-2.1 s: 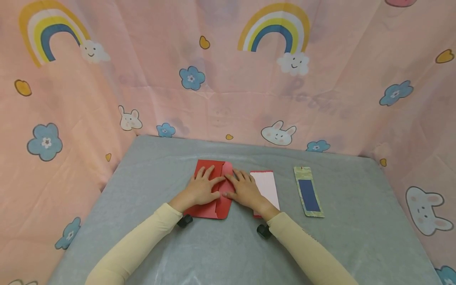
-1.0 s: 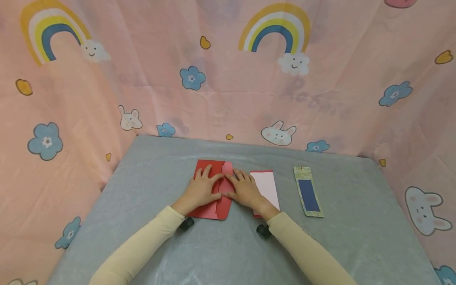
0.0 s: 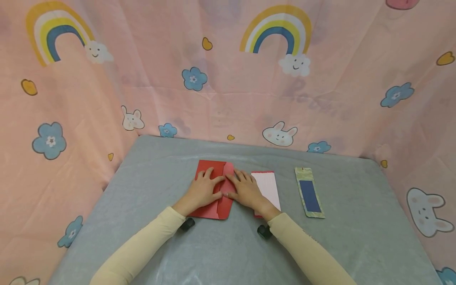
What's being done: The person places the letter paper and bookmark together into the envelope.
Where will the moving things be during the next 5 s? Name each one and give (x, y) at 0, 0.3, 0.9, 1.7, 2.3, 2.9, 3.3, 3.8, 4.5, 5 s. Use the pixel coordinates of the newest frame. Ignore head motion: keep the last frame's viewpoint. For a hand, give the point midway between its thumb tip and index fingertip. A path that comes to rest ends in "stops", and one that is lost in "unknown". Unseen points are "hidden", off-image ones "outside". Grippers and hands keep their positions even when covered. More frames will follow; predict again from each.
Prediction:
right hand: (232, 183) (232, 183) (232, 184) (232, 183) (232, 182) (243, 178) (260, 178) (276, 184) stops

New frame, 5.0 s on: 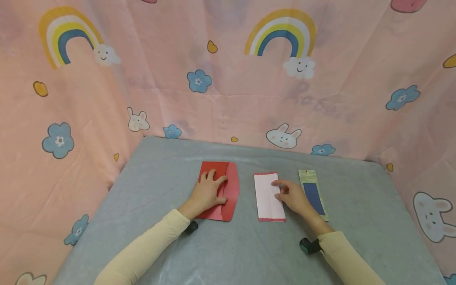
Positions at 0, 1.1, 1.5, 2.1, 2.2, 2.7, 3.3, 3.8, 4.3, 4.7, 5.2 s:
folded white letter paper with red edges: (269, 196) (267, 194) (264, 192) (255, 189) (253, 189) (247, 188) (243, 189) (240, 189) (236, 189) (234, 189) (232, 189)
right hand: (280, 189) (279, 186) (278, 184) (268, 181) (266, 181) (260, 180) (255, 180) (252, 180) (248, 181) (246, 181) (243, 181)

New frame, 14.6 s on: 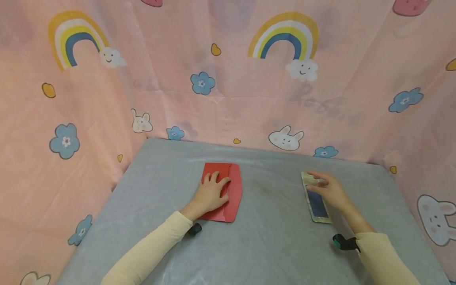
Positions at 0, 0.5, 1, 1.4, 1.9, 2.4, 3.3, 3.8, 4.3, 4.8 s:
green and blue bookmark: (316, 197) (316, 197) (316, 197) (316, 197) (316, 196) (316, 196) (311, 192) (302, 190) (294, 188) (286, 187)
right hand: (312, 178) (319, 182) (318, 188) (319, 188) (319, 186) (320, 185) (319, 178) (311, 177) (302, 174) (296, 174)

